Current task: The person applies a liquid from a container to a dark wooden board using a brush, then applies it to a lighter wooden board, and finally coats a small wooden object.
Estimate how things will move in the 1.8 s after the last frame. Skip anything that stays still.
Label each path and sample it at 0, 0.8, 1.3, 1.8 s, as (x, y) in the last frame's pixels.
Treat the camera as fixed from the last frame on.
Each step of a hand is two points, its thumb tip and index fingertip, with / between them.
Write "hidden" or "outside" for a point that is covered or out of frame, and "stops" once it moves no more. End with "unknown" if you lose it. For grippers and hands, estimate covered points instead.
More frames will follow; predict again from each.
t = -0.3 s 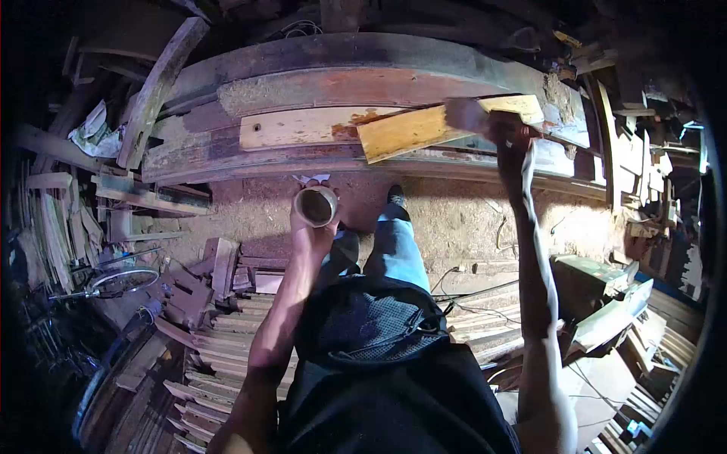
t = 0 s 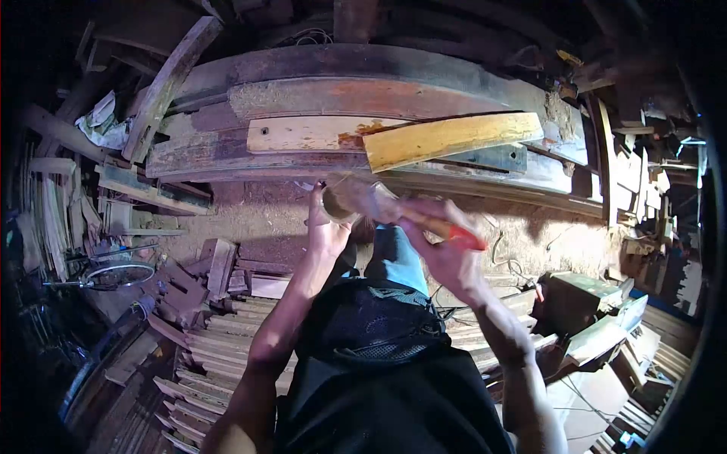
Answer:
small round cup of varnish: (338, 203) (350, 209) (350, 214) (355, 210)
paintbrush with red-tipped handle: (407, 213) (373, 222) (385, 214) (379, 231)
right hand: (405, 224)/(406, 206) (368, 231)/(367, 214) (378, 219)/(379, 204) (375, 234)/(375, 220)

